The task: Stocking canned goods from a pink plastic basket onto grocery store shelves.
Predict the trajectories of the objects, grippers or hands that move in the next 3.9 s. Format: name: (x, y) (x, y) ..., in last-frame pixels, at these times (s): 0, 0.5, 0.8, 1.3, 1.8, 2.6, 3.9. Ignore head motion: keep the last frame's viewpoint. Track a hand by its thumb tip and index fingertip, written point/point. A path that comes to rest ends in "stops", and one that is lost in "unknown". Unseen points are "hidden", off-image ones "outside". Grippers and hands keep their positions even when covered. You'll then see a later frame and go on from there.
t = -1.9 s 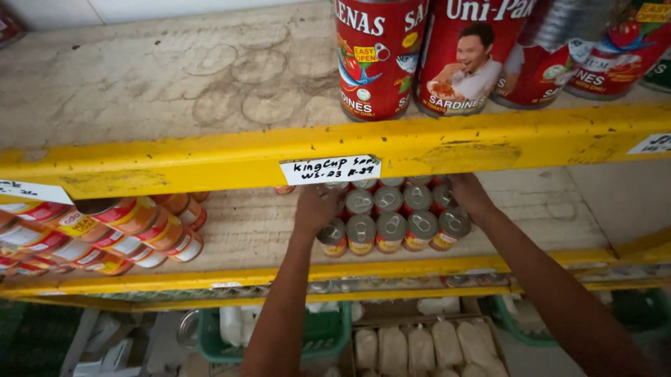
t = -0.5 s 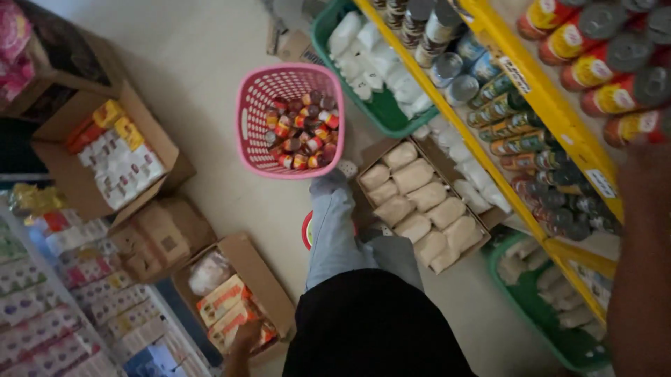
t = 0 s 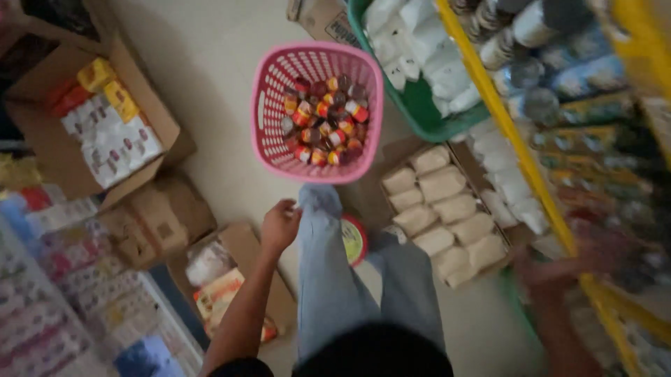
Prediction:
red and yellow CDO Karne Norte can: hidden hidden hidden (356, 152) (589, 183) outside hidden
left hand: (300, 210)/(293, 203) (351, 158)/(346, 144) (353, 153)/(350, 142) (348, 140)/(348, 133) (606, 200)/(647, 136) outside unknown
right hand: (504, 254)/(516, 233) (345, 187)/(352, 169) (341, 194)/(347, 181) (357, 159)/(370, 144) (607, 235)/(629, 199) outside outside

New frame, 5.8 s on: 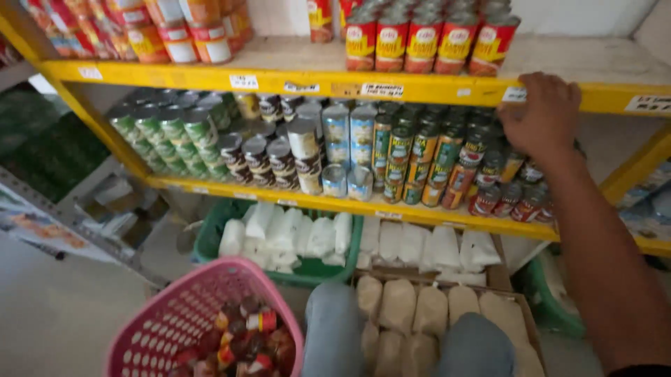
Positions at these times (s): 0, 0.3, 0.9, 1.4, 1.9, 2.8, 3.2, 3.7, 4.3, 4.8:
pink plastic basket: hidden (232, 286) hidden hidden hidden (202, 345) stops
right hand: (507, 106)/(527, 82) (548, 58)/(554, 57) outside (509, 1)/outside (505, 5)/outside (371, 185)/(362, 176) (277, 310)/(265, 299) (268, 375)/(262, 370) (269, 367)/(265, 342) (270, 358)/(261, 333)

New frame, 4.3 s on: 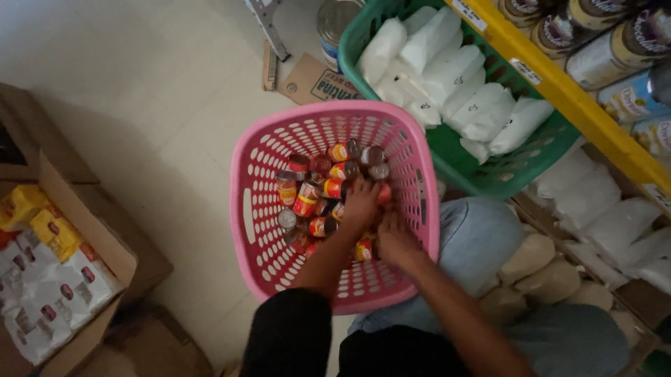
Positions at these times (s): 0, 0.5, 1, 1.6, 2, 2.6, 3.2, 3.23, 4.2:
red and yellow CDO Karne Norte can: hidden (377, 212) (376, 207) (563, 225) (620, 229) (597, 210) (649, 216) (663, 215) hidden
left hand: (382, 209)/(377, 188) (372, 227)/(367, 202) (371, 228)/(371, 197) (519, 219)/(523, 185) (586, 234)/(596, 184) (590, 214)/(588, 179) (643, 214)/(645, 178) (655, 216)/(655, 178) unknown
right hand: (381, 246)/(385, 216) (384, 235)/(385, 204) (390, 212)/(391, 188) (587, 259)/(633, 207) (534, 291)/(538, 270) (483, 338)/(484, 320) (505, 308)/(508, 292) (516, 305)/(519, 289) unknown

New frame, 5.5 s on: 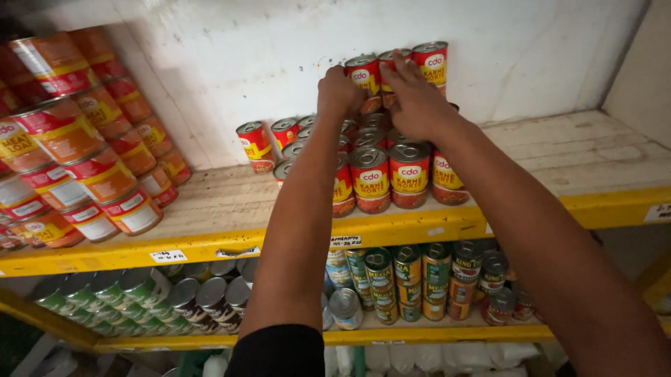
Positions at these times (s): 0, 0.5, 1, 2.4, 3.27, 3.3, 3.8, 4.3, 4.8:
red and yellow CDO Karne Norte can: (364, 84) (357, 63) stops
left hand: (368, 91)/(346, 75) (343, 85)/(328, 65) outside outside outside outside outside outside outside
right hand: (394, 109)/(383, 63) (407, 100)/(394, 56) (391, 178)/(377, 162) outside outside outside outside outside outside

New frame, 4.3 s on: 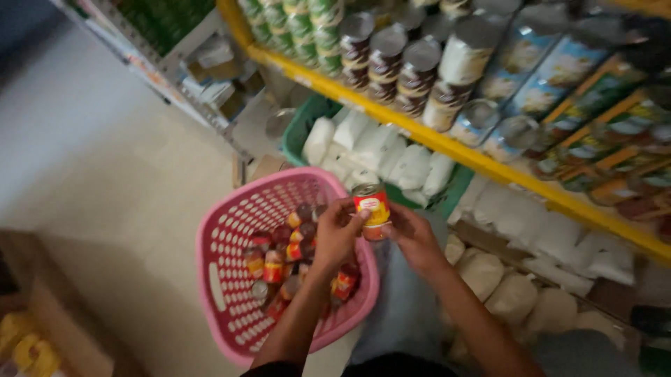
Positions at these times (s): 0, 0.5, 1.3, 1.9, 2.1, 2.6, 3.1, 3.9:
red and yellow CDO Karne Norte can: (372, 212) (452, 163) outside outside outside outside outside hidden
left hand: (366, 214)/(362, 204) (429, 189)/(427, 160) outside outside outside outside outside outside
right hand: (384, 228)/(382, 204) (473, 190)/(473, 155) outside outside outside outside outside (549, 137)/(534, 107)

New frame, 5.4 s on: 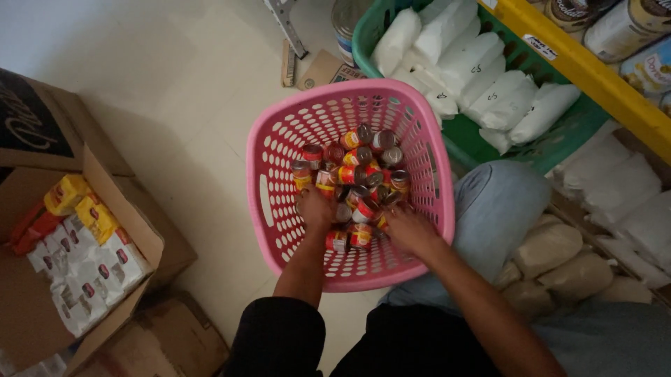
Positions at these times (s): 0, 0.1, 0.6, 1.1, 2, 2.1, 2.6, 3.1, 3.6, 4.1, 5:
red and yellow CDO Karne Norte can: hidden hidden (372, 215) (376, 203) (617, 152) (660, 147) hidden hidden hidden hidden hidden
left hand: (336, 194)/(307, 185) (338, 193)/(310, 186) (370, 225)/(354, 222) (381, 191)/(374, 188) (605, 147)/(617, 103) (651, 153)/(668, 93) unknown
right hand: (387, 229)/(385, 212) (386, 230)/(385, 212) (389, 232)/(384, 207) (377, 229)/(380, 193) (640, 187)/(632, 145) outside/(670, 145) unknown

